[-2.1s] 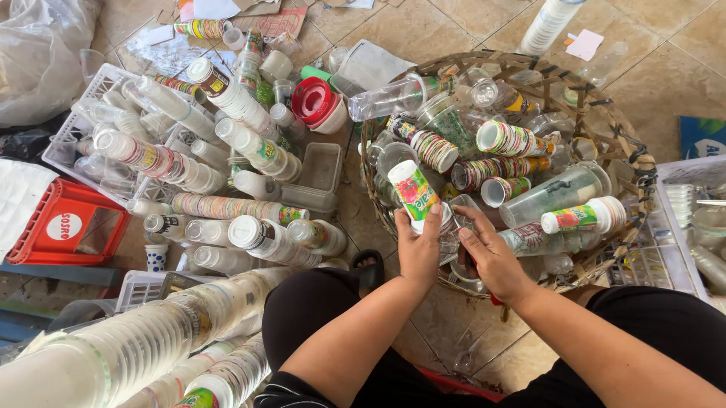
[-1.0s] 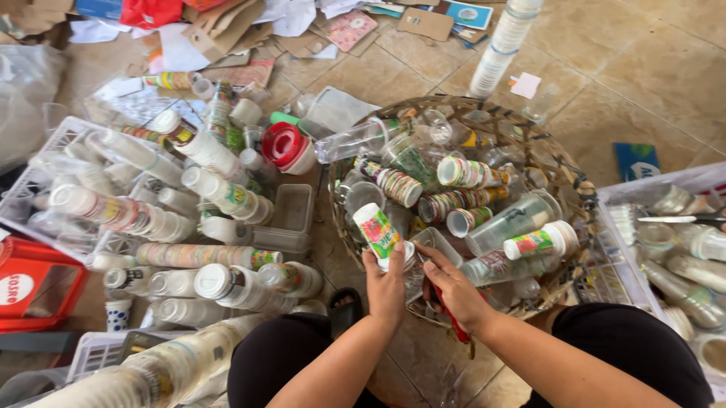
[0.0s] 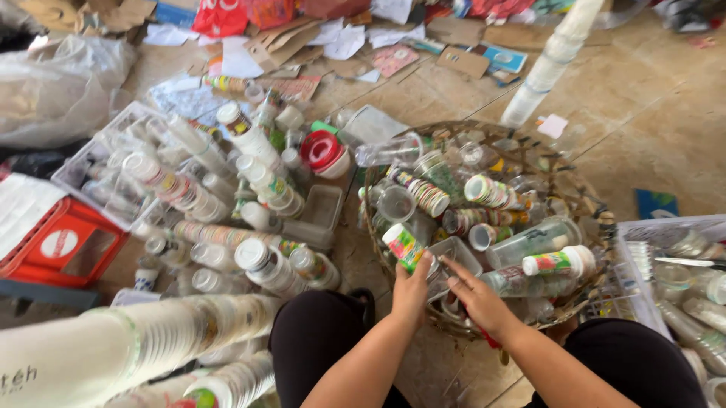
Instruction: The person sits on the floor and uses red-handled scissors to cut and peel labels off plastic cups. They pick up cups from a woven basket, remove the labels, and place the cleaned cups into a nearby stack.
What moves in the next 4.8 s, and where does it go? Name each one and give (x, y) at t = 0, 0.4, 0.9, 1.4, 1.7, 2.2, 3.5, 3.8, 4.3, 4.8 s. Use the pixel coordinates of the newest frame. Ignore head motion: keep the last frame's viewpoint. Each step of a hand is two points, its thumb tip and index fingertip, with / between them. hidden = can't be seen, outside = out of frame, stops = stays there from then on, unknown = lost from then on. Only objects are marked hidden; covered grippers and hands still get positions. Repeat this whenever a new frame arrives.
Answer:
red-handled cutting tool: (476, 317) (459, 313) (455, 303) (457, 300) (459, 301) (459, 301) (462, 299) stops
left hand: (425, 259)/(421, 255) (420, 251)/(410, 256) (423, 249)/(413, 253) (428, 249)/(417, 251) (429, 250)/(416, 245) (423, 255)/(413, 248) (420, 247)/(411, 237) (422, 249)/(414, 241) stops

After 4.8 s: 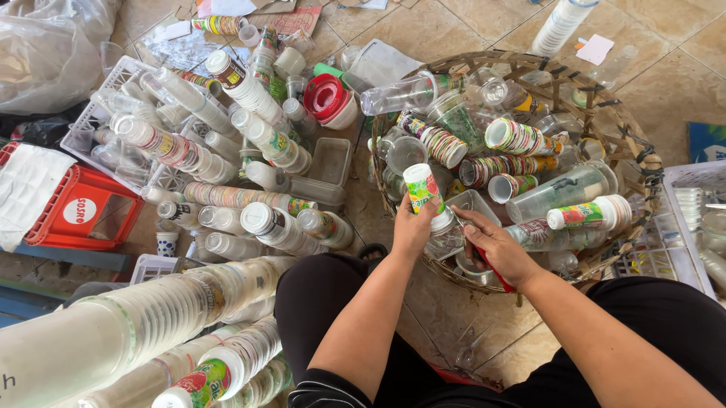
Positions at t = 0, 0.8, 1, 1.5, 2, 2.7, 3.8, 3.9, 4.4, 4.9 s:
short stack of white cups with green and red labels: (425, 194) (423, 190) (425, 189) (412, 190) (412, 193) (411, 193) (412, 194) (411, 194) (410, 199) (409, 200)
red-handled cutting tool: (482, 254) (478, 257) (479, 257) (473, 258) (467, 247) (472, 251) (467, 243) (466, 242) (462, 239) (460, 240)
left hand: (439, 200)/(429, 191) (429, 194)/(424, 184) (432, 195)/(426, 183) (419, 188)/(410, 184) (421, 186)/(396, 192) (413, 190)/(408, 187) (423, 183)/(402, 197) (423, 188)/(412, 201) (425, 190)/(409, 207) (421, 189)/(406, 205)
right hand: (468, 226)/(453, 208) (469, 224)/(455, 204) (469, 228)/(454, 206) (461, 231)/(455, 202) (454, 229)/(446, 206) (462, 225)/(451, 204) (447, 233)/(450, 197) (444, 235)/(446, 200) (444, 232)/(443, 203) (442, 227)/(439, 201)

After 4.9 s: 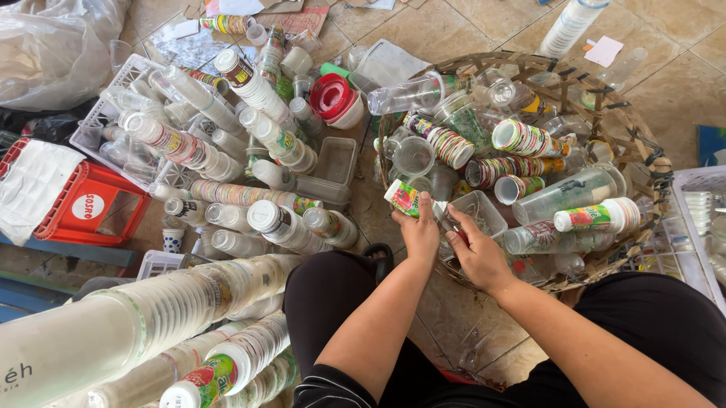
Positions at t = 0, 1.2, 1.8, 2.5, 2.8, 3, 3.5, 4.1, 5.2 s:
short stack of white cups with green and red labels: (414, 202) (412, 202) (414, 201) (415, 198) (414, 198) (413, 199) (416, 199) (422, 195) (436, 204)
red-handled cutting tool: (465, 243) (466, 241) (466, 241) (474, 249) (467, 240) (467, 241) (477, 250) (487, 248) (498, 242)
left hand: (427, 190)/(411, 207) (428, 189)/(412, 204) (428, 193)/(413, 207) (422, 189)/(414, 202) (422, 191)/(413, 200) (423, 193)/(412, 203) (425, 183)/(399, 197) (423, 181)/(418, 187) (421, 185)/(445, 195)
right hand: (447, 229)/(445, 203) (450, 230)/(443, 207) (452, 231)/(443, 204) (467, 226)/(456, 200) (456, 230)/(449, 206) (450, 232)/(440, 207) (468, 222)/(456, 199) (475, 218)/(463, 195) (487, 201)/(477, 182)

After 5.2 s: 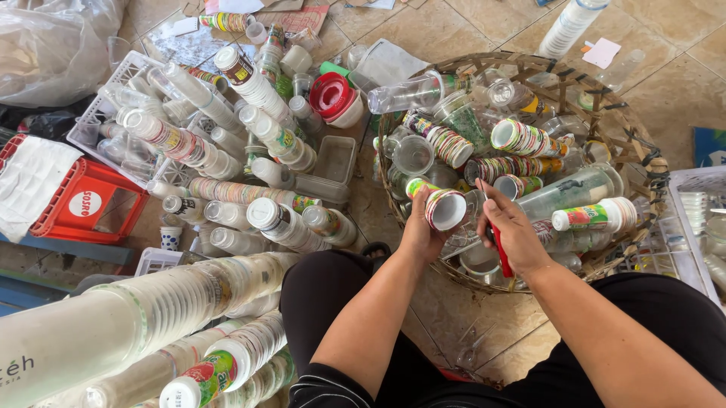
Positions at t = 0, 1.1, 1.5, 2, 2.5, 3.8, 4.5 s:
short stack of white cups with green and red labels: (436, 203) (446, 193) (443, 199) (439, 204) (413, 192) (422, 202) (423, 203)
red-handled cutting tool: (498, 240) (502, 226) (494, 232) (492, 225) (470, 250) (467, 239) (465, 236)
left hand: (422, 184)/(445, 194) (430, 191)/(435, 198) (430, 189)/(439, 186) (425, 184)/(429, 190) (394, 180)/(395, 188) (402, 190)/(415, 195) (404, 188)/(418, 195)
right hand: (488, 200)/(477, 181) (477, 203)/(486, 208) (459, 223)/(477, 205) (458, 225)/(476, 206) (457, 236)/(448, 214) (450, 228)/(449, 205) (453, 233)/(451, 212)

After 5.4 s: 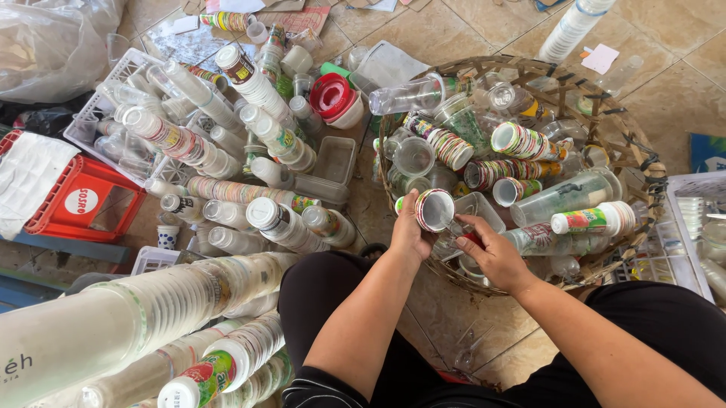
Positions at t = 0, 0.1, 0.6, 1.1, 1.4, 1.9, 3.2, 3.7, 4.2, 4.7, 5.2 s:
short stack of white cups with green and red labels: (428, 209) (431, 212) (436, 216) (435, 213) (433, 207) (427, 202) (188, 382) (185, 391) (195, 389) (193, 367) (196, 359)
red-handled cutting tool: (471, 236) (474, 236) (482, 233) (487, 230) (490, 226) (510, 226) (520, 208) (518, 207) (517, 203) (524, 204) (519, 206)
left hand: (414, 190)/(426, 200) (418, 192)/(430, 202) (423, 193)/(434, 205) (420, 192)/(433, 203) (432, 192)/(418, 196) (444, 203)/(416, 183) (247, 339)/(193, 333) (253, 341)/(171, 339) (255, 338)/(180, 336) (251, 330)/(196, 319) (262, 319)/(192, 316)
right hand: (457, 236)/(456, 217) (460, 236)/(457, 217) (467, 234)/(465, 213) (476, 227)/(473, 210) (479, 219)/(480, 199) (491, 210)/(497, 195) (504, 182)/(509, 179) (499, 182)/(506, 179) (500, 177)/(506, 173) (505, 176)/(512, 168) (500, 180)/(504, 174)

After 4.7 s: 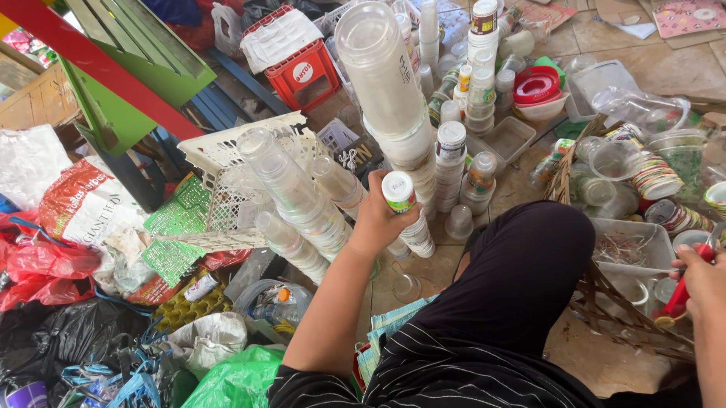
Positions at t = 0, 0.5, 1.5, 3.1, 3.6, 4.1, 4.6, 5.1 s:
short stack of white cups with green and red labels: (399, 195) (404, 190) (412, 181) (423, 184) (423, 184) (423, 184) hidden hidden
red-handled cutting tool: (687, 283) (682, 281) (686, 282) (693, 274) (684, 282) (690, 277) outside outside
left hand: (419, 209)/(389, 175) (431, 207)/(389, 169) (422, 204)/(401, 173) (597, 332)/(619, 314) unknown
right hand: (685, 246)/(697, 243) (679, 245)/(686, 243) (686, 244)/(691, 242) (695, 244)/(699, 251) (688, 252)/(693, 258) (692, 248)/(696, 254) outside outside

